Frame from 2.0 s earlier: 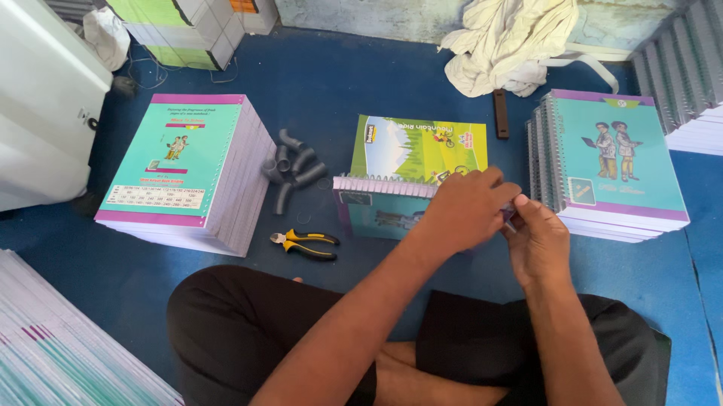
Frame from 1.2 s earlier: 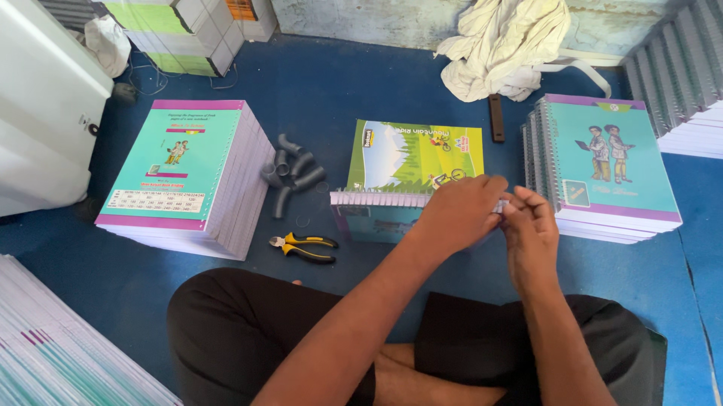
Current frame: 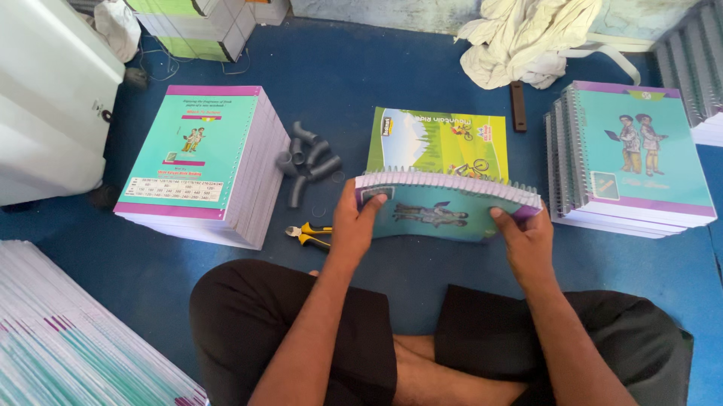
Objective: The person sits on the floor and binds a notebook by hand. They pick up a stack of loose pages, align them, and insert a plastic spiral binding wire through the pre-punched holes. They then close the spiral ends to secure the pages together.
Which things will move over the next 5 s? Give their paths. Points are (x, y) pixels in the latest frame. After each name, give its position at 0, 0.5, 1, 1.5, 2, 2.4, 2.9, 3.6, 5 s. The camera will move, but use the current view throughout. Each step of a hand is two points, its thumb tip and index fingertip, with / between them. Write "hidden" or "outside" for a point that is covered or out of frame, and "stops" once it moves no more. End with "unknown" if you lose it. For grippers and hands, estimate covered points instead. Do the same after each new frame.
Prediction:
teal spiral-bound notebook: (444, 208) (445, 205) (445, 204) (434, 210) (452, 206) (546, 164) (681, 138) (679, 130) (670, 140)
left hand: (383, 198)/(375, 187) (386, 207)/(375, 183) (386, 206)/(381, 191) (386, 207)/(381, 191) (383, 202)/(338, 180) (425, 182)/(412, 172) (588, 161)/(579, 152) (623, 136)/(610, 138) (613, 147)/(596, 144)
right hand: (495, 211)/(507, 198) (492, 217)/(502, 199) (512, 203)/(560, 156) (447, 209)/(437, 177) (463, 202)/(454, 173) (561, 161)/(566, 148) (718, 134)/(713, 126) (704, 138)/(720, 129) (690, 145)/(720, 137)

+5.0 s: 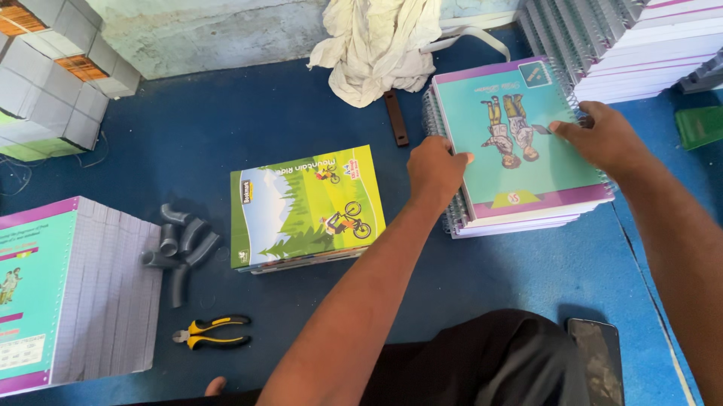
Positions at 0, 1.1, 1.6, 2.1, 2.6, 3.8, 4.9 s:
teal spiral-bound notebook: (520, 138) (454, 163) stops
unbound punched pages with teal cover: (25, 293) (25, 293) (25, 293) (25, 293) (25, 293) (25, 293) (3, 292)
left hand: (470, 156)/(457, 154) (251, 280)/(245, 261) (240, 299)/(230, 282) (216, 289)/(206, 271) (42, 279)/(20, 271) (43, 381)/(43, 312) (74, 339)/(37, 323)
right hand: (553, 128)/(583, 109) (349, 242)/(347, 214) (337, 292)/(334, 272) (341, 295)/(341, 270) (339, 295)/(341, 267) (339, 299)/(344, 268) (338, 302)/(343, 270)

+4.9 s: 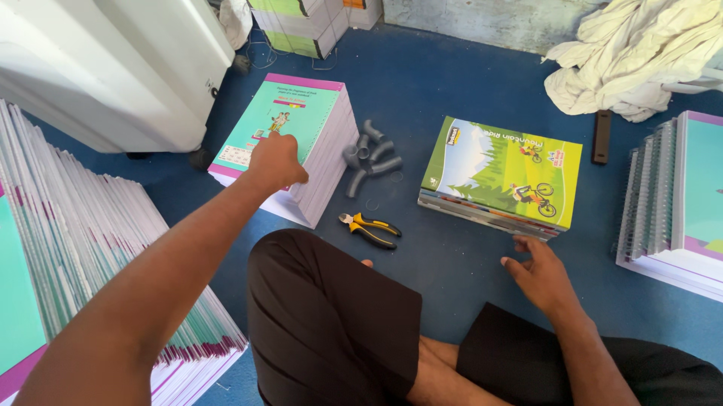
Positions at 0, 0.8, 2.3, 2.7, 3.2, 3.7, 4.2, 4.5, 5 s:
unbound punched pages with teal cover: (280, 126) (279, 127) (276, 126) (274, 125) (274, 125) (264, 120) (228, 108) stops
left hand: (304, 182)/(288, 159) (302, 181)/(289, 159) (297, 187)/(296, 176) (297, 192)/(302, 168) (292, 192)/(309, 151) (295, 176)/(291, 129) (297, 171)/(287, 130) (302, 168)/(289, 127) (317, 172)/(307, 136)
right hand: (505, 261)/(518, 238) (504, 261)/(517, 238) (505, 265)/(517, 241) (502, 266)/(514, 242) (501, 267)/(513, 242) (466, 231)/(465, 212) (324, 137)/(327, 165) (316, 121)/(320, 155) (313, 136)/(318, 142)

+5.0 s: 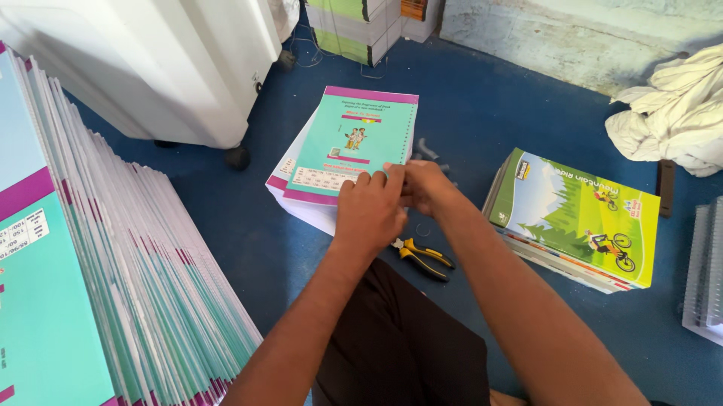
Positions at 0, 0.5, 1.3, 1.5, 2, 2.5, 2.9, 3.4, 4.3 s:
unbound punched pages with teal cover: (354, 144) (440, 140) (546, 220) (569, 235) (586, 244) (568, 256) (563, 255) (592, 250) (640, 208)
left hand: (396, 204)/(394, 168) (438, 167)/(437, 171) (434, 165)/(517, 199) (469, 167)/(516, 206) (520, 215)/(522, 210) (509, 234)/(506, 224) (505, 234)/(503, 219) (531, 225)/(529, 201) (550, 193)/(541, 154)
right hand: (388, 164)/(387, 168) (471, 132)/(470, 134) (655, 260)/(623, 219) (694, 281)/(648, 243) (652, 308)/(630, 282) (597, 325)/(592, 303) (648, 277)/(673, 275) (672, 271)/(658, 282) (694, 256)/(715, 225)

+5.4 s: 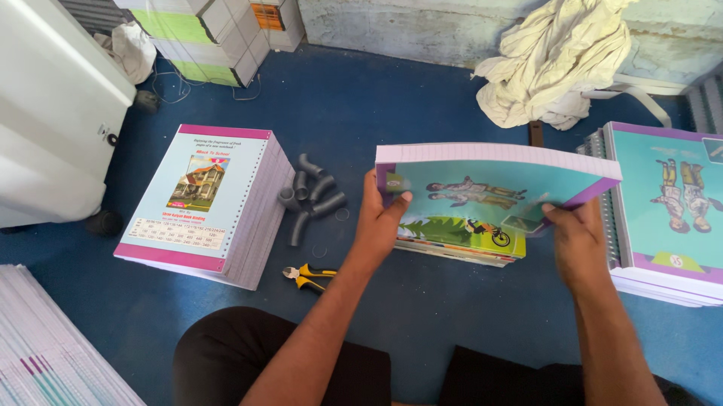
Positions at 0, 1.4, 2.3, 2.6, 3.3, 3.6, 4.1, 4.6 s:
unbound punched pages with teal cover: (491, 189) (473, 207) (468, 212) stops
left hand: (409, 194)/(396, 169) (405, 194)/(400, 183) (409, 198)/(398, 189) (408, 197)/(388, 188) (429, 226)/(409, 203) (435, 251)/(409, 205) (435, 253)/(409, 203) (420, 229)/(409, 198)
right hand: (547, 208)/(554, 182) (542, 211)/(536, 198) (526, 214)/(528, 209) (521, 216)/(531, 210) (521, 219)/(555, 189) (458, 244)/(486, 203) (495, 269)/(528, 221) (530, 254)/(553, 235)

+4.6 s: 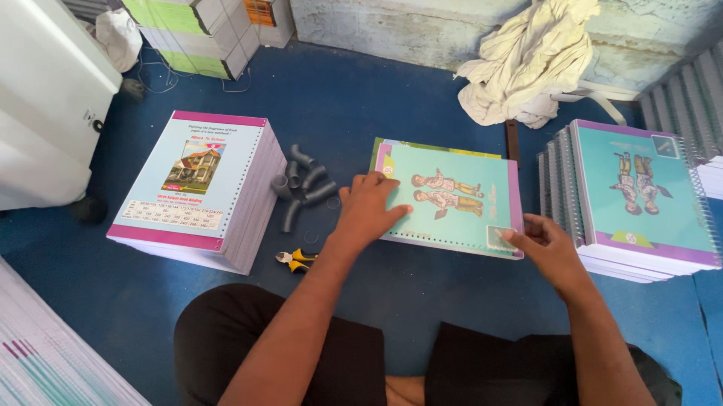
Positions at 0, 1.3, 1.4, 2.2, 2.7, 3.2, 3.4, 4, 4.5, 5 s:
left hand: (407, 212)/(396, 185) (375, 211)/(368, 199) (369, 213)/(365, 194) (373, 240)/(368, 220) stops
right hand: (505, 234)/(525, 220) (509, 242)/(513, 235) (511, 240)/(516, 233) (501, 262)/(515, 227) (501, 260)/(520, 230) (498, 262)/(523, 232) (497, 265)/(524, 231) (501, 267)/(525, 234) (502, 261)/(521, 234) (504, 260)/(519, 234)

